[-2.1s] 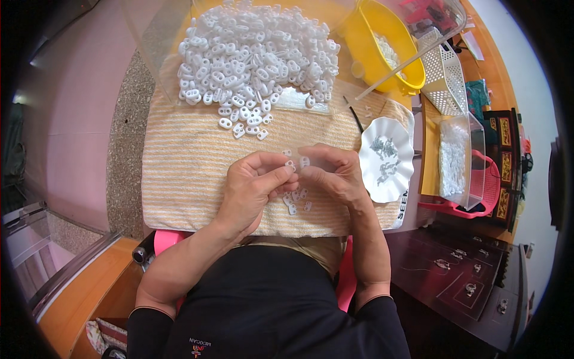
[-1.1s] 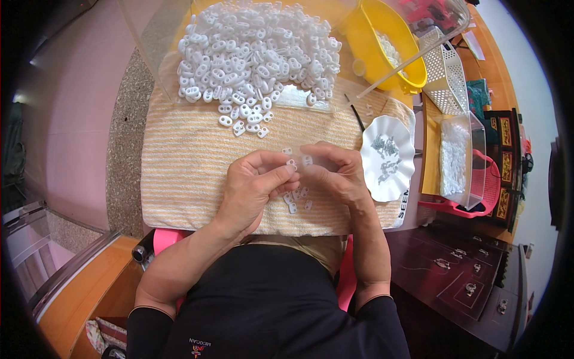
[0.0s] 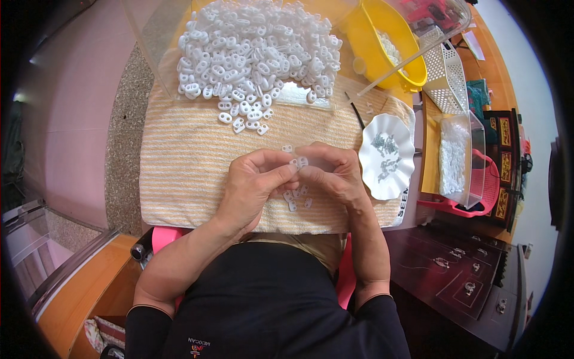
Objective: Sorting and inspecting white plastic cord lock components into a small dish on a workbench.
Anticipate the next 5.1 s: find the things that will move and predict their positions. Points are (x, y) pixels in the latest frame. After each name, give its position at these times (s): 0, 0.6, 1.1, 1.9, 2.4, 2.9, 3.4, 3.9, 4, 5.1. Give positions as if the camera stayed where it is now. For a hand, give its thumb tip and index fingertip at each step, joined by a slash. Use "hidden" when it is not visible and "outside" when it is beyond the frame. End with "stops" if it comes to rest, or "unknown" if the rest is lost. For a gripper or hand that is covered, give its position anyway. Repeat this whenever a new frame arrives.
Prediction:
white oval cord lock housing: (303, 162) (304, 163) (308, 168) (307, 183) (323, 171) hidden hidden hidden hidden hidden
left hand: (293, 166)/(294, 161) (294, 165)/(294, 163) (297, 170)/(296, 169) (300, 184)/(294, 184) (301, 180)/(301, 177) (301, 171)/(301, 165) (299, 169)/(298, 164) (299, 169)/(298, 164) (298, 169)/(297, 164) (296, 164)/(296, 159)
right hand: (303, 172)/(297, 156) (303, 173)/(296, 157) (307, 179)/(302, 160) (301, 199)/(296, 174) (324, 172)/(327, 164) (425, 81)/(429, 74) (327, 115)/(335, 95) (323, 110)/(328, 103) (325, 111)/(328, 108) (277, 123)/(278, 113)

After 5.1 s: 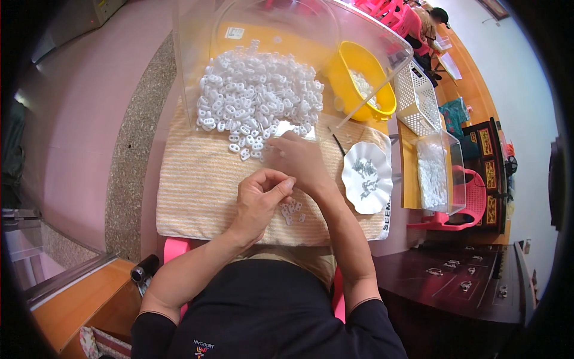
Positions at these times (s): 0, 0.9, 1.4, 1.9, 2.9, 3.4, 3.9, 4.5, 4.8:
left hand: (291, 183)/(291, 180) (285, 178)/(286, 173) (296, 189)/(295, 187) (301, 194)/(300, 193) (296, 193)/(299, 180) (294, 190)/(295, 182) stops
right hand: (274, 154)/(274, 146) (288, 167)/(286, 173) (306, 181)/(298, 186) (345, 182)/(345, 176) (370, 174)/(368, 171) (370, 176)/(370, 172) (340, 178)/(339, 179) (309, 190)/(307, 190) (306, 192)/(304, 192)

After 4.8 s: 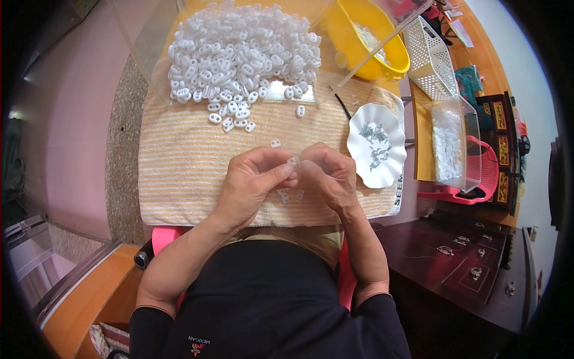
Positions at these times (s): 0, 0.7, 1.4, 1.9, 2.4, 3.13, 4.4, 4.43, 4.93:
small white cord lock plunger: (292, 162) (293, 163) (292, 164) (290, 164) (291, 167) (286, 157) stops
left hand: (288, 166)/(291, 159) (289, 167)/(292, 160) (291, 169)/(292, 162) (289, 168)/(291, 161) (290, 169)/(292, 162) (284, 160)/(286, 153) stops
right hand: (304, 165)/(301, 165) (303, 166)/(300, 166) (300, 167)/(298, 167) (299, 165)/(298, 168) (298, 165)/(297, 170) (314, 131)/(312, 130) (310, 136)/(304, 128) stops

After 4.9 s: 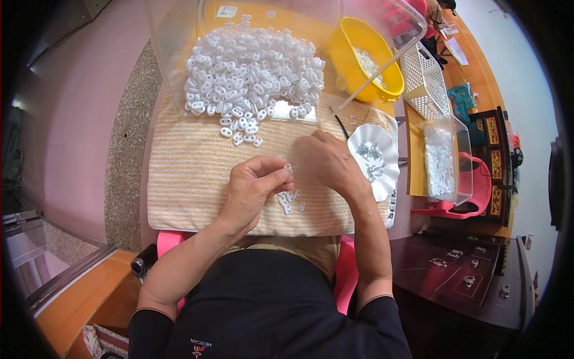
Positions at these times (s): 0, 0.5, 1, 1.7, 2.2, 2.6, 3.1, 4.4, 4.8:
right hand: (308, 155)/(306, 148) (303, 170)/(300, 158) (300, 175)/(297, 162) (303, 176)/(299, 161) stops

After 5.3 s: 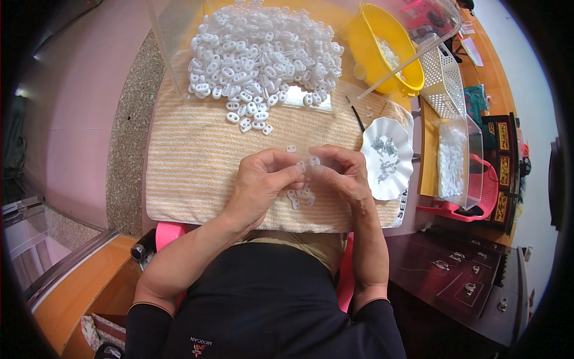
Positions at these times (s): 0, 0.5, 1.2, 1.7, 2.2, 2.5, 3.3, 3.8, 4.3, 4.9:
white oval cord lock housing: (315, 162) (313, 163) (309, 165) (309, 165) (309, 164) (310, 168) (311, 174) (309, 177) (329, 164) hidden
right hand: (316, 171)/(311, 154) (315, 172)/(309, 155) (311, 176)/(306, 159) (311, 175)/(305, 158) (310, 174)/(306, 157) (310, 177)/(306, 160) (313, 188)/(306, 169) (312, 190)/(303, 167) (324, 169)/(325, 160) (400, 91)/(401, 86)

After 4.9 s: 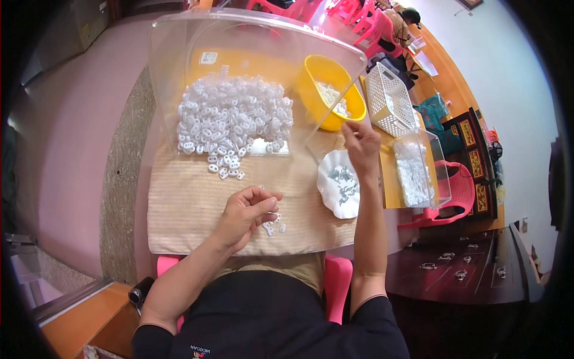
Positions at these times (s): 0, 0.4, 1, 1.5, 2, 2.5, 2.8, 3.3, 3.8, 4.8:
right hand: (344, 126)/(346, 121) (287, 163)/(288, 154) (281, 157)/(281, 149) (264, 161)/(263, 146) (252, 156)/(253, 146) (243, 154)/(244, 145) (253, 151)/(255, 149) (264, 145)/(266, 146) (262, 141)/(260, 131) (260, 134)/(259, 131)

